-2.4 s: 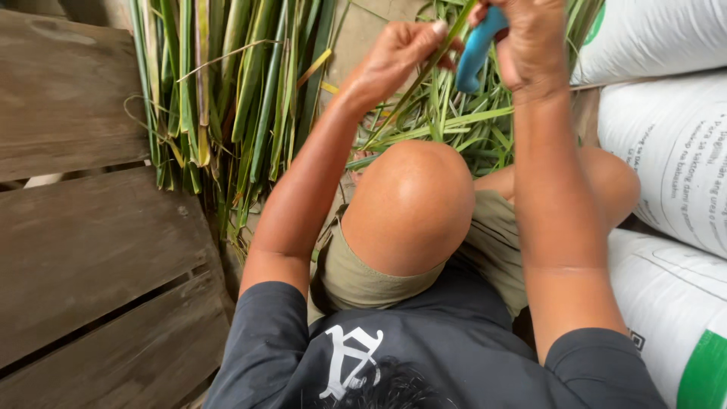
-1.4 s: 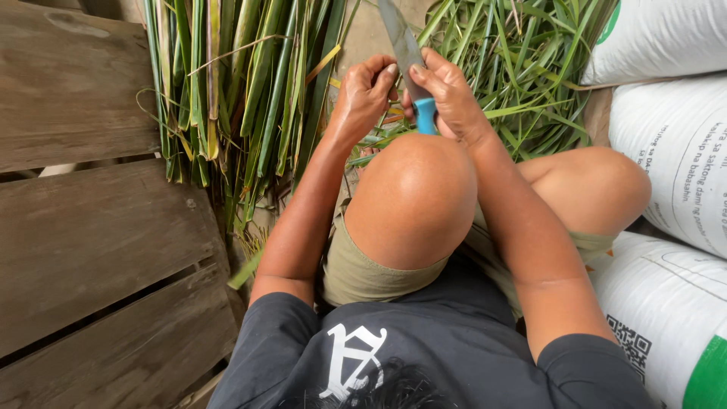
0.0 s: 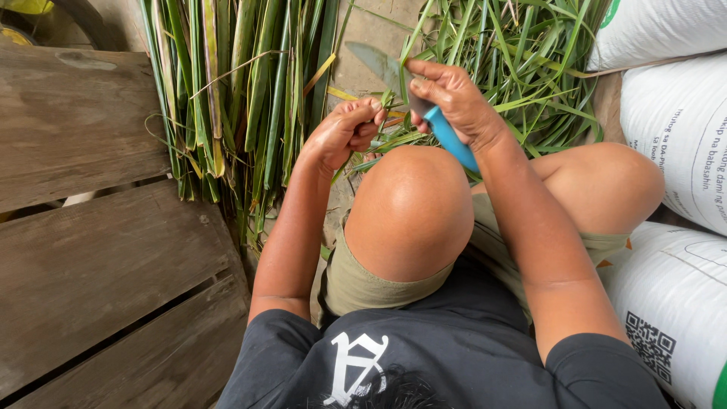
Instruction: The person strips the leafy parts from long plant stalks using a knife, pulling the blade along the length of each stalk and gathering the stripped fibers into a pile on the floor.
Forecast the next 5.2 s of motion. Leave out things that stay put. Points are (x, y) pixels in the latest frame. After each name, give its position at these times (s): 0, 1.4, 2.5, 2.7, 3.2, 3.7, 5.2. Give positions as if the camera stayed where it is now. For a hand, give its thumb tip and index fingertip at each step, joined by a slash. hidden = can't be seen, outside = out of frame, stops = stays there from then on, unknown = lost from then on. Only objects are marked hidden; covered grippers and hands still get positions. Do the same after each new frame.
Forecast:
knife with blue handle: (425, 108) (579, 21) (422, 102) (420, 104) (439, 90) (470, 69) (498, 45)
long palm leaf with thin midrib: (402, 68) (295, 103) (390, 47) (394, 43) (389, 70) (365, 107) (331, 155)
left hand: (380, 109)/(376, 121) (251, 196)/(257, 206) (377, 63)/(380, 48) (373, 68)/(376, 59) (370, 104)/(381, 95) (335, 146)/(344, 149) (285, 200)/(298, 198)
right hand: (411, 89)/(402, 61) outside (409, 73)/(390, 41) (406, 77)/(389, 42) (427, 65)/(414, 31) (458, 37)/(447, 1) (492, 8)/(489, 3)

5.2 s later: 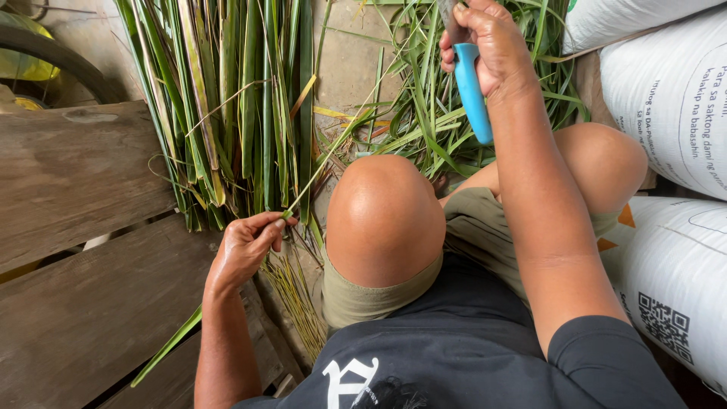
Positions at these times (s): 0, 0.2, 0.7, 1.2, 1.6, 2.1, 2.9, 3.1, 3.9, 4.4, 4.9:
knife with blue handle: (463, 45) (449, 46) (513, 33) (441, 64) (430, 71) (433, 68) (407, 108) (410, 114) (473, 54) (406, 110) (396, 112)
long palm leaf with thin midrib: (318, 173) (308, 212) (88, 180) (338, 56) (365, 84) (371, 105) (383, 62) (383, 68) (274, 252) (356, 86) (367, 64)
left hand: (281, 222)/(294, 218) (293, 231)/(305, 235) outside/(4, 169) (310, 80)/(301, 72) (339, 111)/(336, 92) (341, 138)/(341, 161) (373, 81)/(375, 107) (374, 90)/(365, 119) (365, 128)/(373, 145) (358, 78)/(369, 94) (355, 87)/(362, 101)
right hand: (452, 12)/(448, 8) (443, 20)/outside outside (429, 30)/(427, 30) (420, 36)/(423, 58) (424, 32)/(425, 45) (388, 89)/(366, 63) (391, 97)/(367, 73) (471, 30)/(476, 4) (391, 91)/(380, 55) (377, 87)/(365, 52)

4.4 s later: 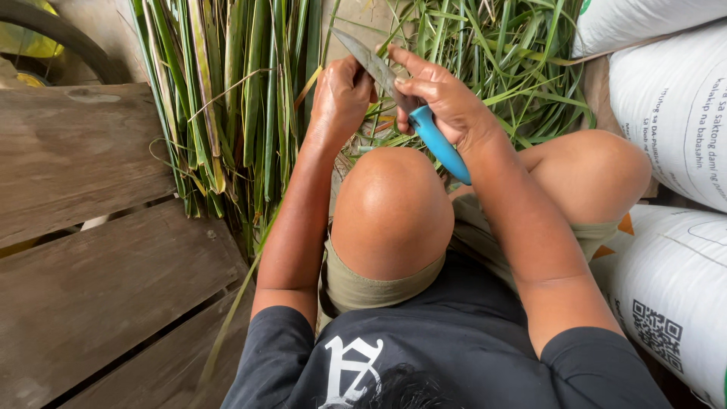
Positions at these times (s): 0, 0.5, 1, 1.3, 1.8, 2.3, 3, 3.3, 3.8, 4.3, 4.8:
knife with blue handle: (412, 107) (402, 108) (446, 75) (495, 41) (459, 66) (453, 67) (426, 79) (414, 83) (396, 105) (401, 107) (416, 87)
long palm leaf with thin midrib: (363, 80) (376, 57) (386, 77) (365, 78) (370, 99) (225, 48) (384, 27) (365, 27) (361, 17) (379, 31) (379, 51)
left hand: (365, 71)/(376, 88) (362, 80)/(369, 94) (374, 93)/(385, 96) (358, 92)/(372, 98) (364, 104)/(374, 123) (342, 51)/(351, 66) (367, 44)/(371, 47) (383, 62)/(393, 73) (347, 78)/(354, 88) (349, 102)/(359, 111) (338, 125)/(350, 138)
right hand: (398, 86)/(389, 49) (385, 81)/(374, 45) (434, 46)/(430, 11) (498, 0)/outside (446, 33)/outside (426, 57)/(434, 44) (405, 66)/(414, 53) (394, 74)/(404, 64) (378, 91)/(363, 47) (384, 95)/(373, 60) (400, 74)/(388, 39)

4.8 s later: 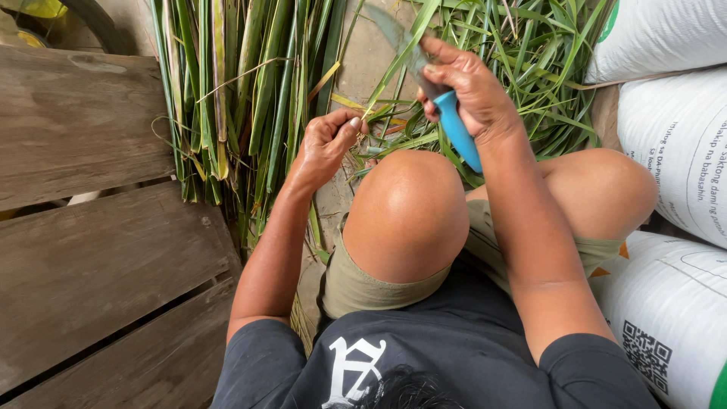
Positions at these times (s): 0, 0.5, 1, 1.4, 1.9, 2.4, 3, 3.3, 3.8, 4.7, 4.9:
knife with blue handle: (438, 91) (484, 58) (511, 53) (552, 33) (398, 130) (401, 130) (419, 112) (440, 91) (464, 70) (487, 64) (491, 60)
long palm leaf with thin midrib: (407, 50) (397, 82) (394, 99) (411, 87) (378, 38) (385, 41) (396, 56) (390, 86) (396, 92) (392, 115) (391, 119)
left hand: (357, 120)/(367, 134) (324, 163)/(329, 177) (303, 186)/(305, 201) (314, 171)/(320, 180) (348, 103)/(354, 104) (356, 107)/(362, 111) (353, 140)/(362, 144) (348, 158)/(354, 164) (342, 181)/(347, 186) (321, 216)/(325, 222) (319, 221)/(321, 229)
right hand: (425, 76)/(415, 40) (473, 31)/(463, 3) (502, 22)/(504, 32) outside (381, 115)/(360, 84) (384, 117)/(366, 87) (406, 97)/(389, 66) (425, 73)/(415, 42) (452, 47)/(439, 12) (474, 38)/(472, 31) (480, 34)/(480, 42)

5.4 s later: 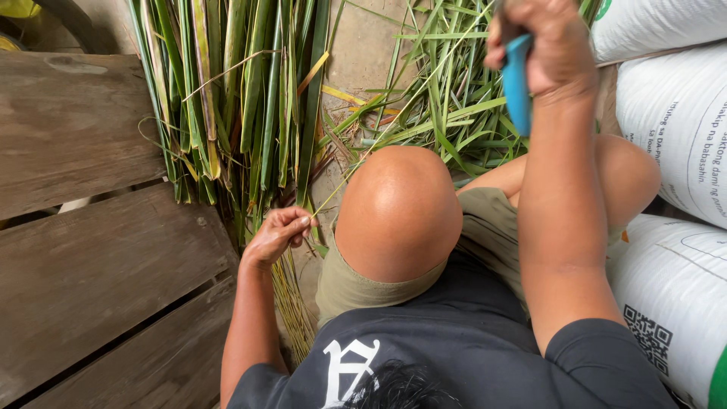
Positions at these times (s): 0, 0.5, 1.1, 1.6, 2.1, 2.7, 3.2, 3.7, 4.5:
knife with blue handle: (513, 41) (438, 79) (494, 34) (492, 34) (507, 48) (481, 81) (449, 84) (444, 89) (496, 50)
long palm leaf with thin midrib: (398, 116) (359, 115) (261, 397) (295, 342) hidden hidden hidden hidden hidden
long green palm leaf: hidden hidden hidden hidden hidden (301, 121) (322, 110) (348, 99) (413, 92)
left hand: (309, 219)/(314, 225) (303, 203)/(302, 217) (321, 369)/(320, 363) (309, 318)/(319, 335) (285, 254)/(293, 251) (316, 182)/(306, 182) (328, 197)/(324, 188) (332, 194)/(343, 185) (330, 197)/(331, 181)
right hand: (504, 5)/(513, 15) (422, 56)/(412, 32) (495, 4)/outside (490, 12)/(491, 14) (501, 28)/(506, 30) (476, 63)/(473, 55) (444, 65)/(438, 56) (438, 66)/(434, 59) (498, 15)/(493, 15)

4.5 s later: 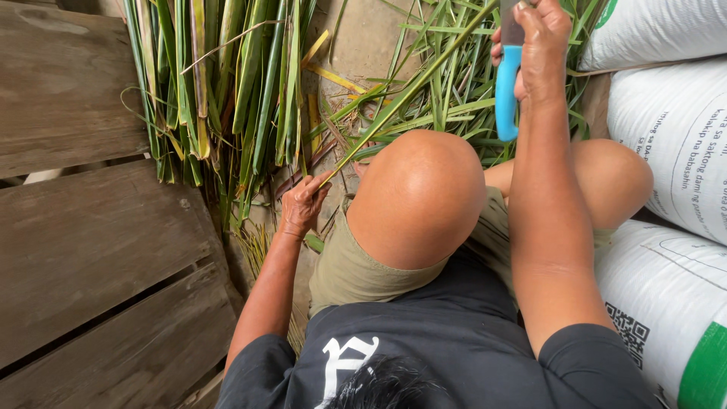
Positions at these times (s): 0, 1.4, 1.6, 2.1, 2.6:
knife with blue handle: (512, 45) (435, 109) (437, 112) (427, 106) (502, 53)
long green palm leaf: (423, 82) (413, 25) (436, 26) (442, 30) (442, 52)
left hand: (327, 185)/(329, 169) (389, 86)/(385, 109) (400, 95)/(387, 120) (400, 91)/(390, 126) (376, 128)/(362, 148)
right hand: (518, 10)/(513, 9) (420, 97)/(402, 76) (422, 103)/(394, 70) (410, 92)/(388, 73) (496, 10)/(491, 19)

